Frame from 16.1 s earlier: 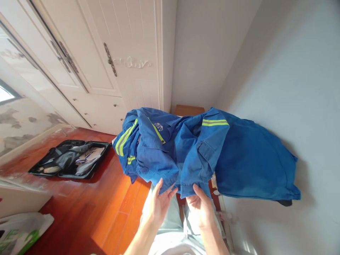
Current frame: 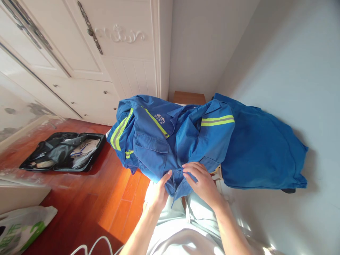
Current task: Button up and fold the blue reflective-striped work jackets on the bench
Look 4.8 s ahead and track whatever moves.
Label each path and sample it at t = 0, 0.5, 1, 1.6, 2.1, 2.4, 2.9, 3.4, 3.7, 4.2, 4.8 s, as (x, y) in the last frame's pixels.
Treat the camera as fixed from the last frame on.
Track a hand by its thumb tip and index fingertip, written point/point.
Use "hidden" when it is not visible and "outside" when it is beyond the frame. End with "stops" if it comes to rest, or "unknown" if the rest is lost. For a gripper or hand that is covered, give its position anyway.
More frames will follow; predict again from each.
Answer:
blue work jacket with reflective stripes: (172, 144) (173, 143) (173, 144) (176, 144) (175, 145) (176, 146) (177, 145) (176, 144) (176, 144) (180, 142) (180, 145)
right hand: (186, 173)/(182, 173) (189, 178)/(182, 178) (188, 179)/(181, 179) (188, 183)/(180, 183) (198, 190)/(190, 190) (197, 192)/(189, 193) (201, 195)/(194, 196) (204, 198)/(197, 198) (204, 199)/(197, 198) (206, 197)/(200, 198) (203, 191)/(196, 193)

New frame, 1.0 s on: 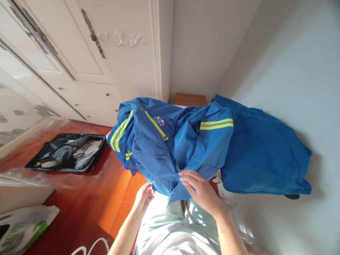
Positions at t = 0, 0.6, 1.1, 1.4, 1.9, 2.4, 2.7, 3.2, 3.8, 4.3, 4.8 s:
blue work jacket with reflective stripes: (172, 147) (174, 146) (173, 147) (174, 148) (175, 147) (174, 146) (175, 146) (178, 144) (178, 148) (175, 144) (174, 142)
left hand: (154, 182)/(152, 184) (151, 165)/(149, 164) (167, 143)/(163, 140) (166, 141)/(161, 137) (169, 127)/(166, 131) (170, 132)/(168, 133) (172, 134)/(170, 135) (181, 97)/(181, 100) (177, 142)/(173, 138) (171, 145)/(167, 147) (172, 146)/(170, 144)
right hand: (185, 182)/(178, 182) (185, 186)/(177, 186) (196, 193)/(187, 193) (195, 196)/(187, 197) (199, 199)/(191, 200) (202, 202)/(194, 202) (202, 203)/(195, 202) (204, 201)/(197, 202) (200, 195)/(193, 197) (188, 161)/(183, 162) (187, 176)/(186, 171)

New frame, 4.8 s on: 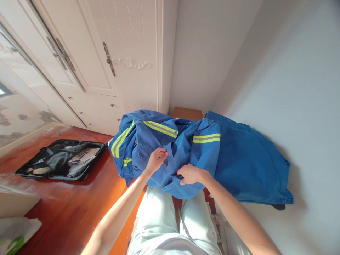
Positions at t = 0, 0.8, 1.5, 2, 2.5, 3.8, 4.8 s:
left hand: (168, 154)/(167, 152) (172, 162)/(173, 152) (167, 165)/(166, 161) (168, 164)/(168, 158) (168, 161)/(171, 165) (169, 162)/(171, 166) (165, 163)/(169, 166)
right hand: (181, 184)/(180, 180) (198, 168)/(194, 168) (180, 165)/(178, 167) (174, 165)/(173, 164) (172, 163)/(171, 162) (172, 160)/(169, 160) (172, 159)/(169, 160)

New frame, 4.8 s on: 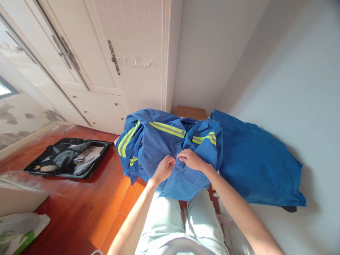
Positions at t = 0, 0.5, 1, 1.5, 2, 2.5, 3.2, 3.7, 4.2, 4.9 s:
left hand: (173, 162)/(177, 166) (178, 163)/(178, 162) (181, 165)/(182, 158) (180, 167)/(183, 161) (177, 161)/(180, 160) (177, 163)/(178, 156) (177, 162)/(181, 157) (177, 161)/(182, 160) (181, 161)/(180, 159) (178, 161)/(179, 159)
right hand: (179, 158)/(176, 159) (184, 159)/(181, 161) (186, 160)/(182, 162) (186, 161)/(183, 163) (187, 163)/(185, 165) (180, 163)/(180, 162) (183, 162)/(180, 162) (182, 161)/(180, 163) (181, 157)/(179, 159) (181, 158)/(181, 162)

